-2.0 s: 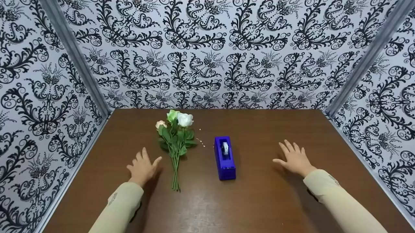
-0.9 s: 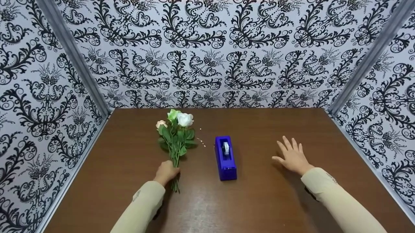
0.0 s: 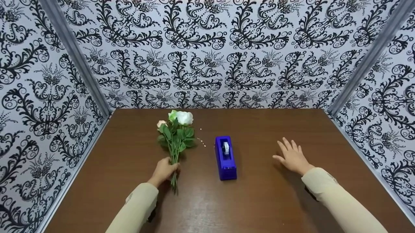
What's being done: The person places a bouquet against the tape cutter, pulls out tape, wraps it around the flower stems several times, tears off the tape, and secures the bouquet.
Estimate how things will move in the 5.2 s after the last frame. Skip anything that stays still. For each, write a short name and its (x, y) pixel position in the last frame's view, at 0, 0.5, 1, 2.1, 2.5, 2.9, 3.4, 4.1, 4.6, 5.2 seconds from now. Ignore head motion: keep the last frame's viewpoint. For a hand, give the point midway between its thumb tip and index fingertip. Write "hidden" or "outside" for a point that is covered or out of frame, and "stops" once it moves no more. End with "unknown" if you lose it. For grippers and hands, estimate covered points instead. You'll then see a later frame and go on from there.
bouquet of artificial roses: (176, 139) (178, 131) (189, 125) (254, 201) (253, 200) (245, 196) stops
left hand: (177, 167) (174, 159) (182, 158) (215, 211) (214, 206) (204, 193) (165, 145) (162, 146) (203, 162) (227, 169)
right hand: (277, 150) (279, 151) (284, 151) (292, 150) (293, 149) (293, 150) (294, 148) (284, 134) (247, 157) (233, 168)

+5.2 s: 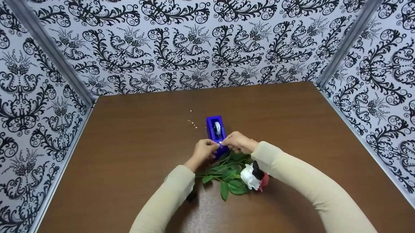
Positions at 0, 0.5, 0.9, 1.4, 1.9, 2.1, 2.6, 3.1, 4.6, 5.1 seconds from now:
bouquet of artificial roses: (230, 173) (230, 173) (230, 173) (230, 173) (230, 173) (246, 162) (256, 157) (262, 156) (267, 147) (267, 146)
strip of clear tape: hidden hidden hidden (219, 156) (220, 160) (220, 161) (225, 160) (229, 162) stops
left hand: (220, 148) (219, 149) (220, 149) (220, 148) (191, 181) (189, 180) (213, 184) (220, 182) (230, 184) (233, 184)
right hand: (226, 147) (225, 144) (229, 142) (222, 169) (222, 174) (222, 174) (229, 175) (232, 178) (235, 183) (231, 180)

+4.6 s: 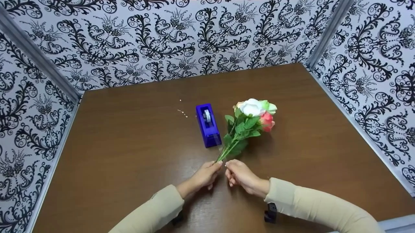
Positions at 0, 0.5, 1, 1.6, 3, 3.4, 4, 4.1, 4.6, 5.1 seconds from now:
left hand: (221, 170) (225, 169) (225, 168) (225, 166) (218, 159) (216, 159) (212, 153) (211, 151) (213, 156) (207, 150)
right hand: (227, 168) (223, 165) (220, 160) (222, 158) (223, 146) stops

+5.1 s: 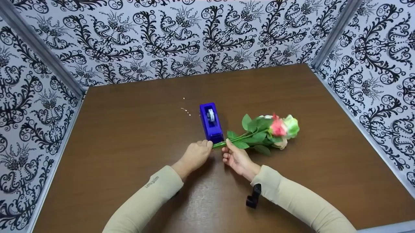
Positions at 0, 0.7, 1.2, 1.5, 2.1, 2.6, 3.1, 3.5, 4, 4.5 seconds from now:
bouquet of artificial roses: (255, 135) (257, 131) (257, 135) (255, 136) (255, 132) (254, 131) (250, 128) (249, 127) (245, 122) (248, 125)
left hand: (210, 148) (214, 150) (215, 149) (215, 149) (218, 148) (218, 147) (217, 147) (213, 145) (218, 145) (219, 145)

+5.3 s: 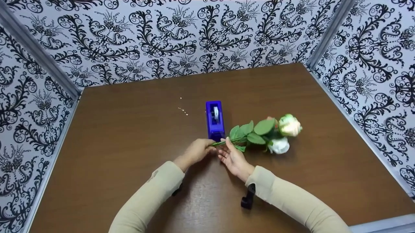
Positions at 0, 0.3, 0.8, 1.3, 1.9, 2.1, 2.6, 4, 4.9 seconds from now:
left hand: (218, 150) (212, 145) (215, 146) (215, 144) (214, 141) (212, 138) (215, 140) (220, 139) (223, 142)

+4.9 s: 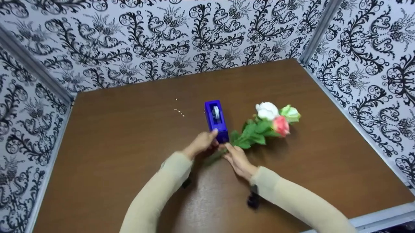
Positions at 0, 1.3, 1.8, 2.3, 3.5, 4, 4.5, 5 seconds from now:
bouquet of artificial roses: (255, 131) (270, 103) (258, 93) (267, 84) (259, 81) (237, 76) (158, 71) (142, 104)
left hand: (221, 142) (231, 145) (235, 153) (233, 144) (229, 143) (219, 140) (171, 128) (151, 148)
right hand: (226, 146) (231, 136) (231, 139) (233, 133) (234, 129) (234, 121) (260, 109) (275, 105)

